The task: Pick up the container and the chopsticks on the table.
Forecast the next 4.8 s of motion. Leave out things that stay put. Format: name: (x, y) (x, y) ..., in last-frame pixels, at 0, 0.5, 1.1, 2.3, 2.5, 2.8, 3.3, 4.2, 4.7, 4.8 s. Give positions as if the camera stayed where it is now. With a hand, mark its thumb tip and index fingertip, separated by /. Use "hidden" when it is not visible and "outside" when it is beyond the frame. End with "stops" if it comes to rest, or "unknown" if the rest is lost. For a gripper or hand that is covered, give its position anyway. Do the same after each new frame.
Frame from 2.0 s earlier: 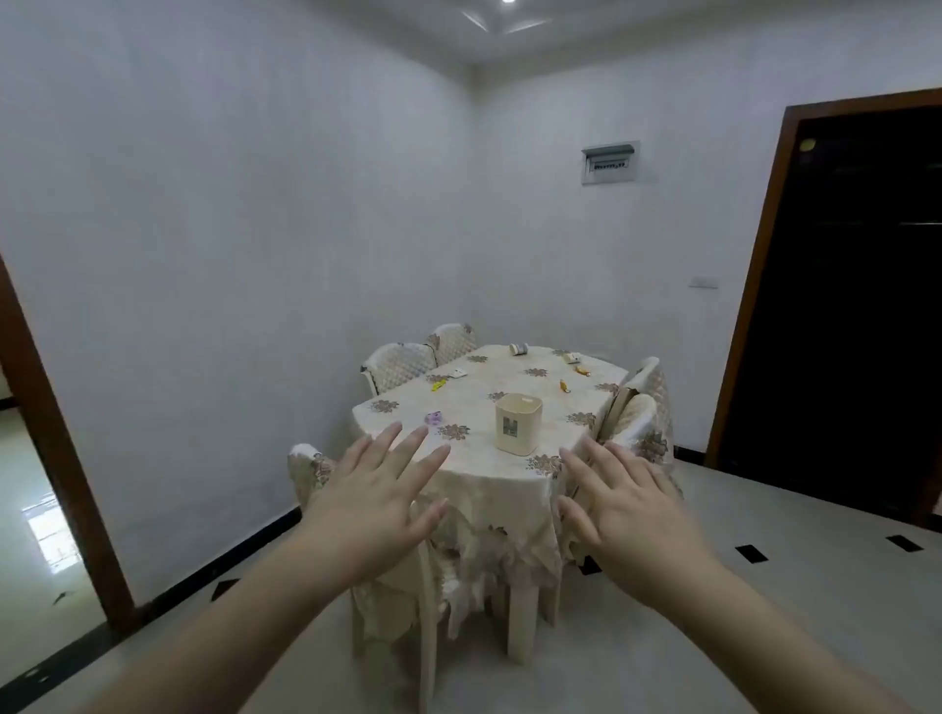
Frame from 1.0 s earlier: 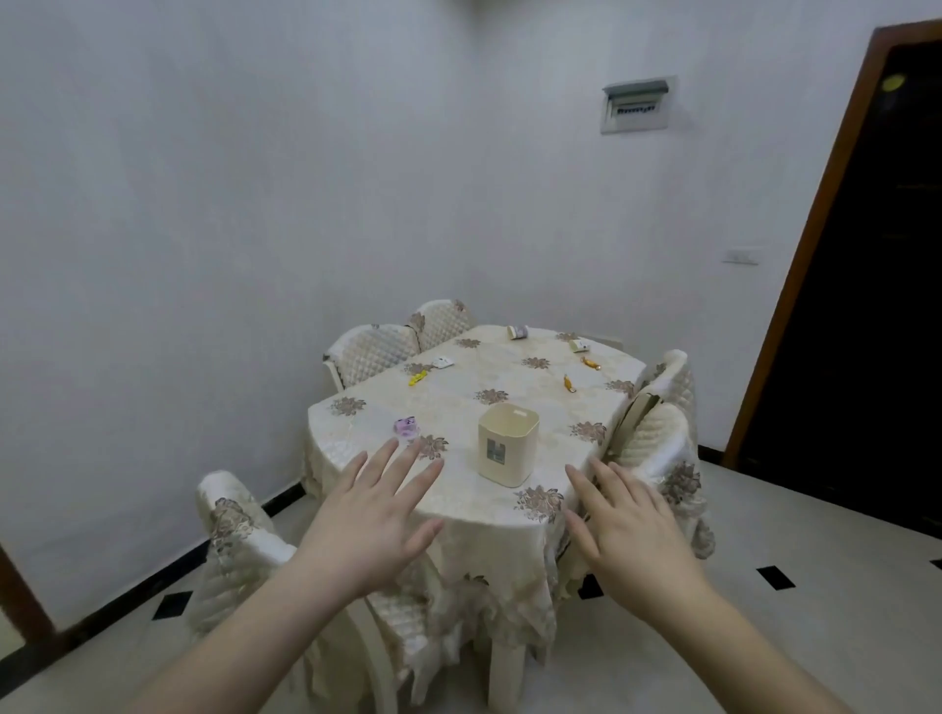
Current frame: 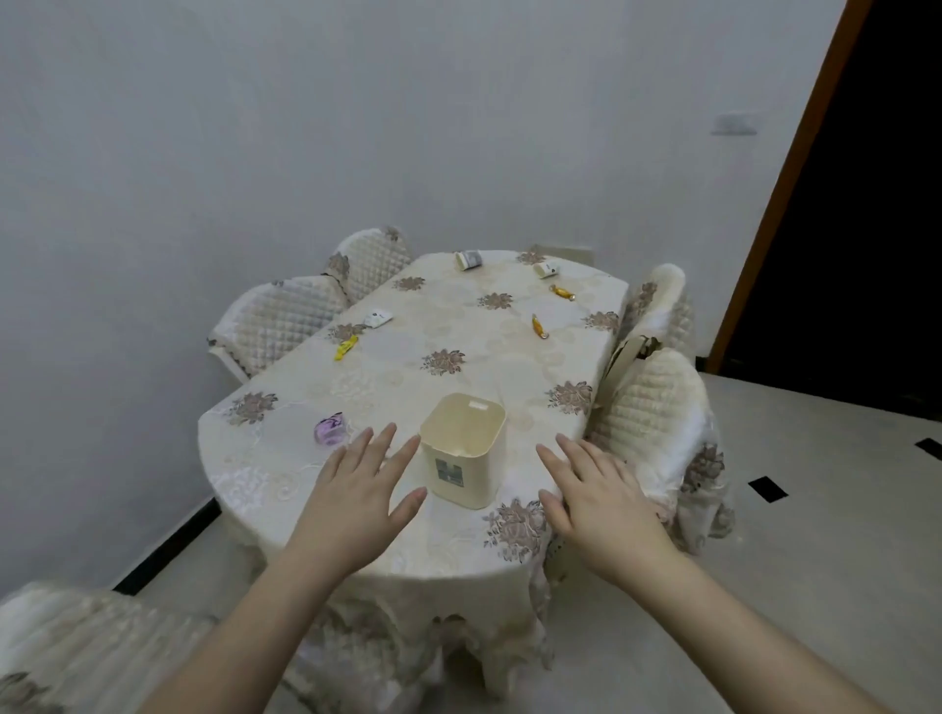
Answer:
cream plastic container: (464, 449) (464, 449) (469, 444) (474, 450) (471, 454) (463, 455) (440, 439) (429, 436) (417, 433) (410, 433)
thin wooden chopstick: (500, 395) (500, 395) (500, 395) (500, 395) (500, 395) (500, 395) (496, 389) (470, 381) (418, 418) (404, 428)
left hand: (422, 483)/(414, 428) (421, 443)/(413, 408) (434, 418)/(438, 410) (439, 423)/(445, 418) (432, 423)/(439, 418) (422, 426)/(431, 419) (402, 428)/(404, 412) (392, 428)/(394, 409) (373, 426)/(376, 409) (369, 427)/(374, 409)
right hand: (542, 488)/(541, 439) (497, 438)/(503, 407) (483, 440)/(505, 419) (481, 395)/(466, 397) (481, 372)/(473, 382) (502, 387)/(501, 391) (513, 406)/(511, 401) (489, 385)/(477, 381) (447, 403)/(426, 399) (433, 412)/(412, 407)

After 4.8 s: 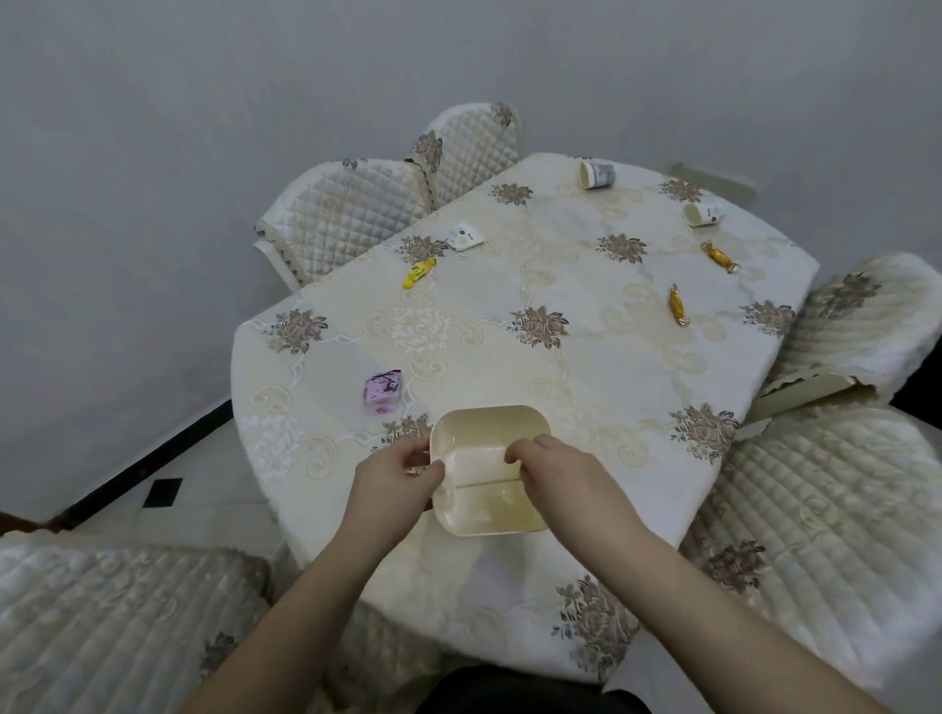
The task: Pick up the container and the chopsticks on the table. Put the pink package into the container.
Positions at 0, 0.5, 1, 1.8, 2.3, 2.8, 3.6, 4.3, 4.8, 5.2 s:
cream plastic container: (490, 470) (450, 476) (449, 507) outside outside hidden outside outside outside outside
thin wooden chopstick: (489, 483) (433, 495) (437, 517) outside outside hidden outside outside outside outside
left hand: (438, 468)/(450, 442) (391, 471)/(401, 444) (388, 499)/(396, 468) outside/(295, 713) outside unknown
right hand: (537, 473)/(506, 451) (515, 476)/(505, 462) (540, 518)/(528, 487) (512, 667)/(487, 621) outside outside outside outside outside outside

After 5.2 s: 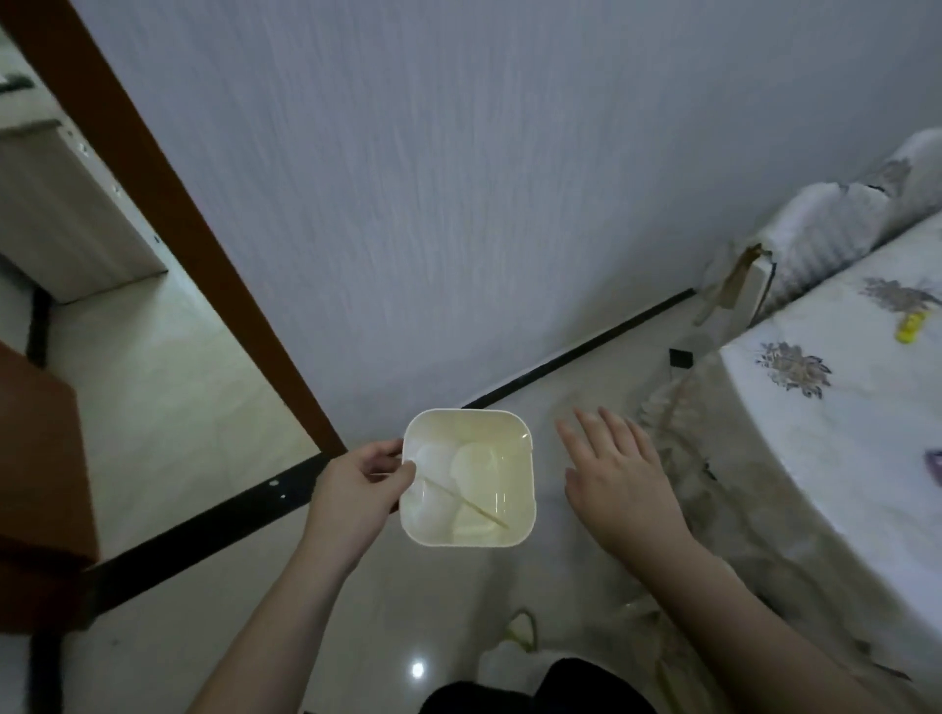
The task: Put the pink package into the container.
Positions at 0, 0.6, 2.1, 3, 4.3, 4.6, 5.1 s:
cream plastic container: (468, 477) (553, 315) (797, 272) (906, 338) (937, 344) outside (932, 327)
thin wooden chopstick: (465, 502) (556, 333) hidden (887, 332) (917, 342) (917, 330) hidden
pink package: (935, 465) (935, 465) (935, 465) (935, 465) outside outside outside
left hand: (413, 461)/(409, 435) (507, 299)/(516, 282) (774, 244)/(792, 231) (897, 307)/(919, 308) (922, 311)/(936, 310) (927, 305)/outside (925, 300)/(940, 302)
right hand: (573, 468)/(567, 419) (631, 343)/(639, 317) (871, 327)/(915, 322) (930, 412)/outside outside outside outside

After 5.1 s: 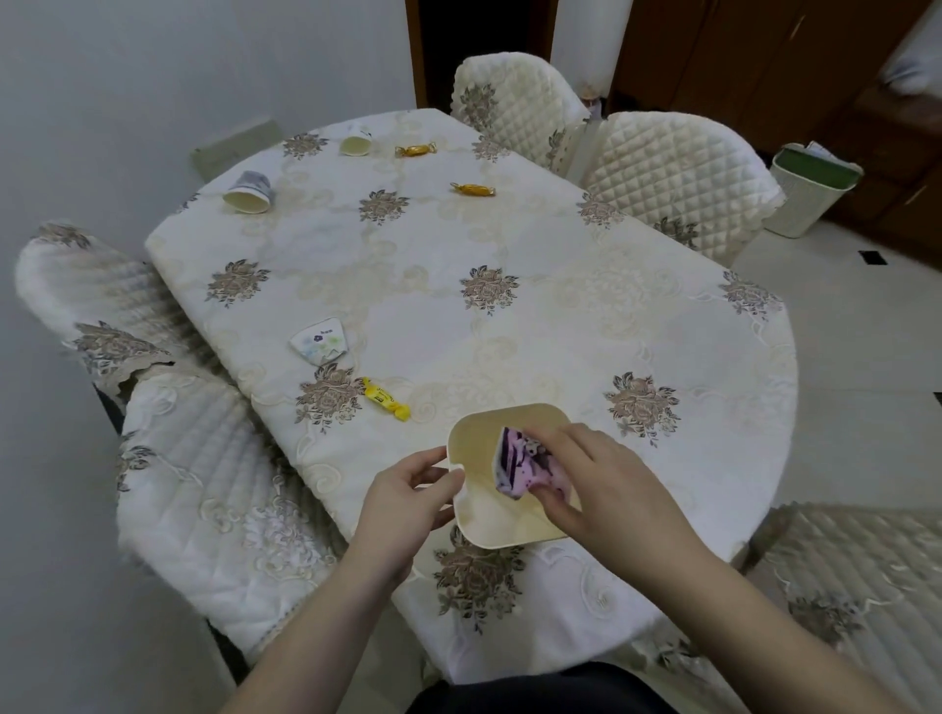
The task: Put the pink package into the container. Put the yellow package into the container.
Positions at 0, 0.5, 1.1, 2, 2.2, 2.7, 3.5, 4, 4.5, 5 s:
cream plastic container: (503, 476) (491, 485) (459, 505) (324, 611) outside outside outside outside outside (111, 304)
thin wooden chopstick: hidden hidden hidden hidden hidden hidden hidden outside outside (94, 299)
pink package: (527, 465) (474, 518) (440, 541) (358, 668) outside outside outside outside outside (84, 330)
left hand: (459, 469)/(452, 445) (433, 477)/(425, 450) (397, 494)/(390, 468) (231, 676)/(232, 636) outside outside outside outside outside (54, 284)/(73, 263)
right hand: (539, 491)/(524, 429) (533, 482)/(534, 419) (518, 507)/(533, 444) (477, 577)/(463, 481) (396, 634)/(378, 529) outside/(130, 665) outside (29, 496)/(27, 439) (103, 399)/(129, 356) (229, 373)/(254, 329)

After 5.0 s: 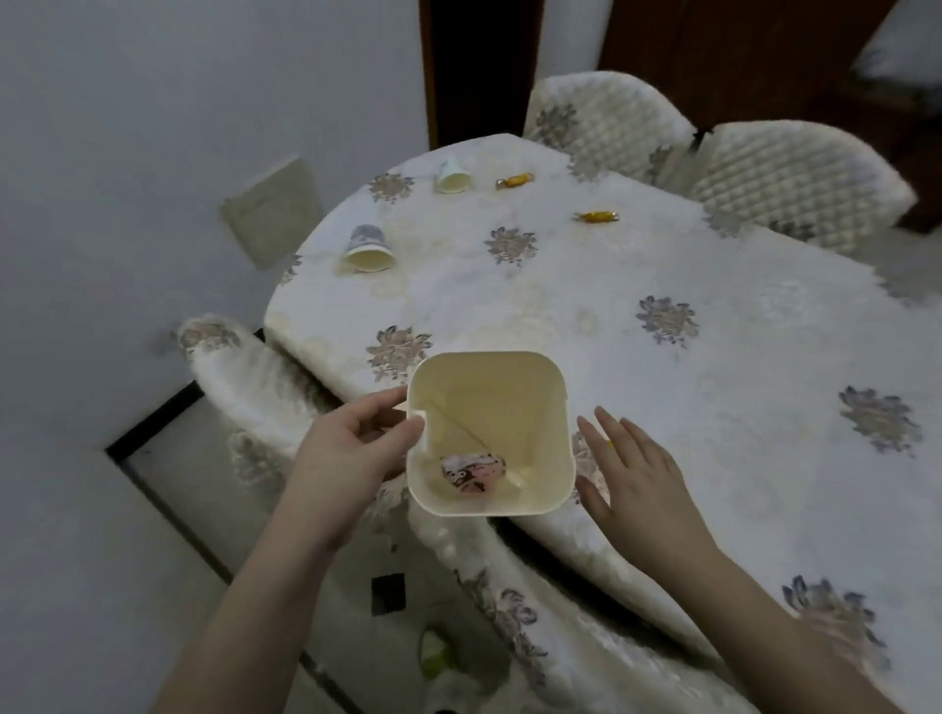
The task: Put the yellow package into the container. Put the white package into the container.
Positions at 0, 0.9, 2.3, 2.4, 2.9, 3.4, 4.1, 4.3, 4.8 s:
cream plastic container: (490, 433) (580, 446) (615, 475) (622, 480) (616, 481) (583, 470) (467, 396) (463, 380) (426, 373)
thin wooden chopstick: (464, 430) (559, 443) (591, 478) (591, 478) (589, 475) hidden hidden hidden (411, 357)
pink package: (473, 471) (553, 475) (580, 505) (588, 512) (579, 502) (553, 492) (455, 433) (445, 404) (401, 389)
yellow package: (642, 462) (642, 462) (693, 462) (665, 466) (601, 522) (583, 512) (498, 434) (484, 409) (432, 403)
left hand: (417, 420)/(415, 387) (534, 410)/(543, 392) (563, 442)/(565, 419) (573, 448)/(576, 425) (561, 448)/(564, 426) (528, 444)/(526, 419) (409, 387)/(415, 362) (411, 365)/(416, 339) (387, 342)/(398, 323)
right hand: (581, 480)/(585, 422) (649, 484)/(666, 439) (691, 480)/(690, 454) (665, 482)/(662, 452) (687, 501)/(699, 456) (698, 491)/(710, 440) (600, 470)/(617, 414) (568, 446)/(595, 395) (516, 434)/(555, 393)

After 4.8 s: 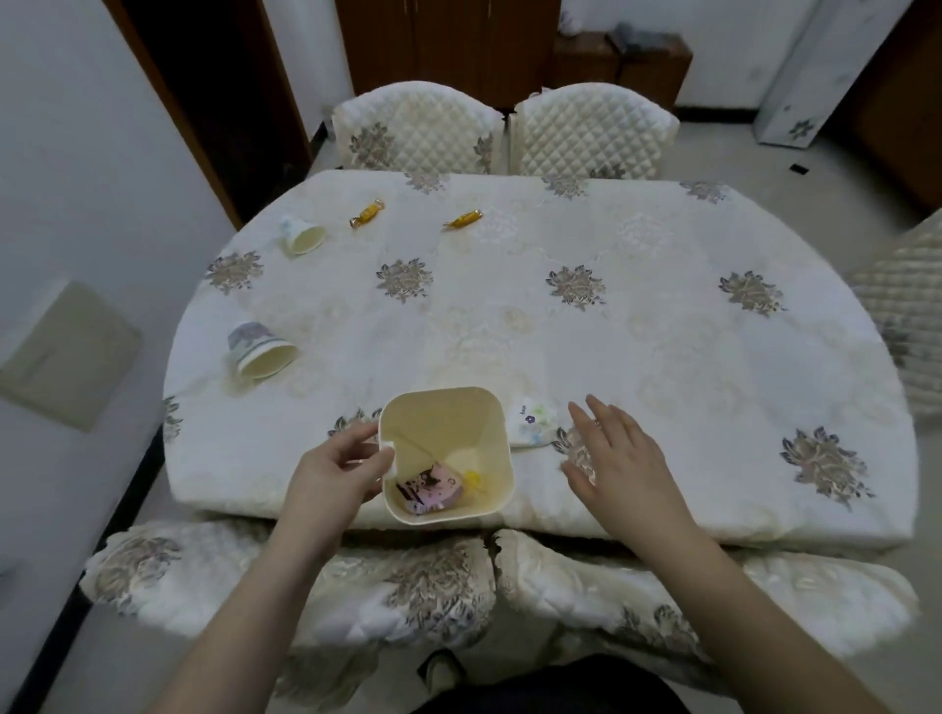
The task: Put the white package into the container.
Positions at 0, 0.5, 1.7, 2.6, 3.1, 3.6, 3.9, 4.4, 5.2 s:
cream plastic container: (446, 455) (442, 443) (456, 443) (472, 470) (446, 462) (338, 508) (197, 570) outside outside
thin wooden chopstick: (419, 448) (417, 438) (430, 439) (467, 471) (489, 490) (398, 507) (298, 540) (11, 666) outside
pink package: (430, 487) (432, 475) (453, 475) (471, 521) (449, 512) (356, 552) (256, 603) outside outside
yellow package: (471, 481) (474, 466) (489, 460) (518, 504) (489, 494) (400, 498) (303, 531) (22, 665) outside
flat white printed package: (531, 423) (531, 423) (572, 399) (486, 475) (459, 471) (356, 491) (246, 539) outside outside
left hand: (388, 448)/(383, 420) (388, 442)/(383, 412) (403, 449)/(405, 423) (414, 480)/(407, 453) (389, 480)/(379, 454) (253, 564)/(237, 530) (88, 680)/(72, 648) outside outside
right hand: (567, 463)/(577, 406) (543, 426)/(548, 386) (565, 408)/(567, 396) (505, 447)/(495, 417) (551, 441)/(543, 405) (456, 452)/(433, 410) (367, 506)/(334, 460) (136, 605)/(104, 558) outside

